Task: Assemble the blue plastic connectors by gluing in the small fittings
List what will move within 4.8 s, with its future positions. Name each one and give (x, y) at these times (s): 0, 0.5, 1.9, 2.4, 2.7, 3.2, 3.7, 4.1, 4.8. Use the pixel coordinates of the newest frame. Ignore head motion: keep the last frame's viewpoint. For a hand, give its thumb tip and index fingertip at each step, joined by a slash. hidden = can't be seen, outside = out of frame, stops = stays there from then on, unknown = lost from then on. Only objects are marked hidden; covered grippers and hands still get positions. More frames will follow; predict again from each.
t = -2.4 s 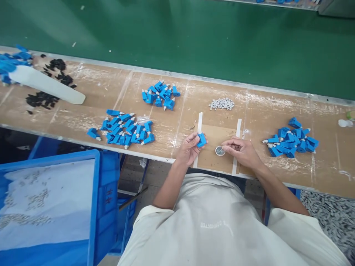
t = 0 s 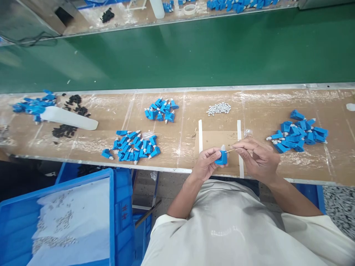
blue plastic connector with white tip: (222, 157) (222, 157) (206, 155) (205, 154) (205, 153) (212, 157) stops
small gray fitting: hidden hidden hidden hidden (221, 135) (221, 152) (218, 155) (218, 154) (216, 153)
left hand: (221, 152)/(224, 153) (221, 152)/(223, 154) (204, 150)/(207, 150) (203, 149)/(208, 150) (205, 148)/(208, 149) (209, 153)/(213, 151) (212, 154)/(215, 149) stops
right hand: (237, 148)/(229, 150) (235, 149)/(228, 151) (229, 112)/(227, 115) (226, 120)/(227, 121) (222, 138)/(222, 135) (222, 153)/(222, 149) (218, 156)/(219, 154) (216, 154)/(219, 153) (213, 156)/(218, 153)

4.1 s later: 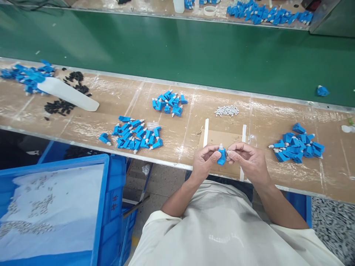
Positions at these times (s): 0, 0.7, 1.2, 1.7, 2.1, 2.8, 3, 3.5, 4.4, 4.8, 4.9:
blue plastic connector with white tip: (222, 156) (221, 155) (225, 158) (228, 160) (227, 162) (229, 162) (229, 163) hidden hidden hidden hidden
blue plastic connector with white tip: (322, 91) (322, 91) (322, 91) (322, 91) (322, 91) (322, 91) (322, 91) (322, 91) (268, 80) (248, 114) (238, 128)
left hand: (221, 153)/(222, 149) (222, 152)/(222, 148) (226, 155)/(226, 153) (230, 157)/(228, 154) (229, 159)/(227, 157) (231, 158)/(229, 156) (230, 159)/(228, 158) (175, 102)/(176, 106) (191, 141)/(193, 142) (235, 132)/(229, 125) (246, 133)/(242, 131)
right hand: (227, 153)/(227, 153) (222, 155)/(225, 154) (230, 157)/(233, 157) (236, 160)/(228, 149) (233, 161)/(228, 151) (239, 160)/(229, 152) (234, 159)/(227, 152) (243, 156)/(234, 149) (258, 81)/(263, 86) (243, 122)/(243, 114) (240, 139)/(234, 132)

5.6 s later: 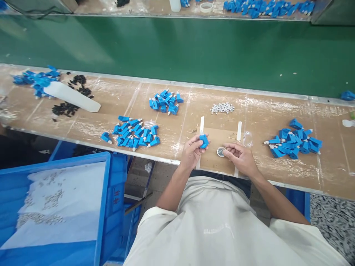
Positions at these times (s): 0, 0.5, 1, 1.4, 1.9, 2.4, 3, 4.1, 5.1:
blue plastic connector with white tip: (204, 141) (198, 139) (208, 149) (218, 153) (218, 153) (218, 154) (204, 148) (197, 144) (209, 154)
thin wooden glue stick: (226, 150) (221, 143) (226, 148) (230, 149) (228, 149) (227, 149) (223, 145) hidden hidden
left hand: (203, 140)/(204, 135) (199, 135)/(206, 133) (211, 144)/(215, 146) (220, 148)/(222, 153) (220, 148)/(222, 153) (221, 148)/(224, 152) (205, 143)/(210, 146) (198, 139)/(201, 141) (211, 144)/(210, 153)
right hand: (221, 149)/(220, 146) (223, 145)/(219, 146) (233, 142)/(233, 145) (238, 146)/(236, 145) (234, 149)/(229, 148) (231, 147)/(228, 148) (226, 146)/(221, 145) (227, 114)/(227, 118) (214, 148)/(213, 150)

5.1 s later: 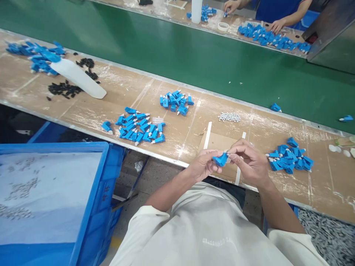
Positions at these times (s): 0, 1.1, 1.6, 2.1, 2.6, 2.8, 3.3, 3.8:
blue plastic connector with white tip: (221, 160) (226, 164) (192, 116) (195, 109) stops
blue plastic connector with white tip: (276, 108) (276, 108) (276, 108) (276, 108) (329, 79) outside (244, 126) (229, 136)
thin wooden glue stick: hidden hidden hidden hidden hidden hidden (239, 148) (230, 155)
left hand: (224, 151)/(220, 159) (231, 156)/(223, 163) (196, 117)/(194, 122) (229, 108)/(225, 109) (249, 102)/(248, 102) (250, 107)/(245, 106) (217, 134)/(211, 139) (218, 144)/(216, 142)
right hand: (230, 155)/(227, 156) (231, 162)/(235, 162) (240, 145)/(240, 146) (277, 188)/(269, 187) (289, 177)/(282, 182) (271, 161)/(265, 166) (240, 149)/(238, 150) (227, 153)/(224, 156)

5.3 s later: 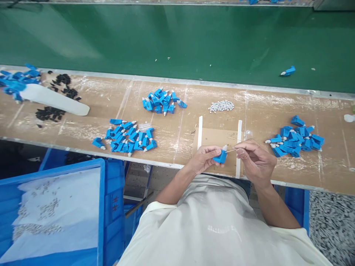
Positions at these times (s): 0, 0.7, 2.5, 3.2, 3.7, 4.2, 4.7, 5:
blue plastic connector with white tip: (221, 157) (220, 156) (191, 148) (192, 147) (192, 147) (195, 148) (209, 152) (210, 153)
blue plastic connector with white tip: (288, 71) (288, 71) hidden hidden hidden (270, 124) stops
small gray fitting: hidden hidden hidden hidden hidden (221, 119) (239, 131) (245, 138)
left hand: (222, 151)/(224, 154) (221, 151)/(223, 153) (192, 145)/(194, 146) (193, 144)/(194, 145) (192, 144)/(196, 147) (197, 143)/(199, 144) (211, 146)/(214, 147) (210, 146)/(213, 147)

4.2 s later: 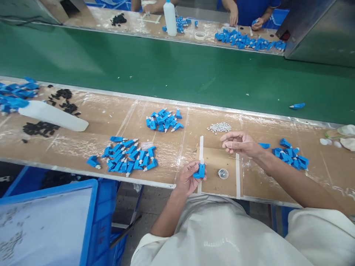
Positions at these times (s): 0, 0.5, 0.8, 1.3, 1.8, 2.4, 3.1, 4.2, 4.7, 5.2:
blue plastic connector with white tip: (200, 171) (214, 175) (214, 174) (215, 174) (221, 173) (223, 174) (222, 175) (226, 178) (168, 123) hidden
small gray fitting: (223, 143) (240, 156) (247, 162) (240, 161) (236, 168) (227, 169) (226, 171) hidden hidden hidden
left hand: (200, 165)/(201, 165) (215, 169)/(217, 169) (214, 169)/(216, 168) (215, 169)/(217, 168) (220, 169)/(221, 167) (221, 170)/(221, 167) (223, 172)/(223, 171) (229, 176)/(226, 175) (174, 126)/(173, 125) (183, 143)/(182, 138)
right hand: (227, 145)/(223, 143) (243, 159)/(239, 156) (250, 164)/(245, 161) (243, 163)/(237, 159) (239, 168)/(237, 167) (227, 173)/(227, 171) (226, 174)/(227, 171) (231, 176)/(224, 168) (245, 172)/(238, 168) (257, 110)/(257, 108)

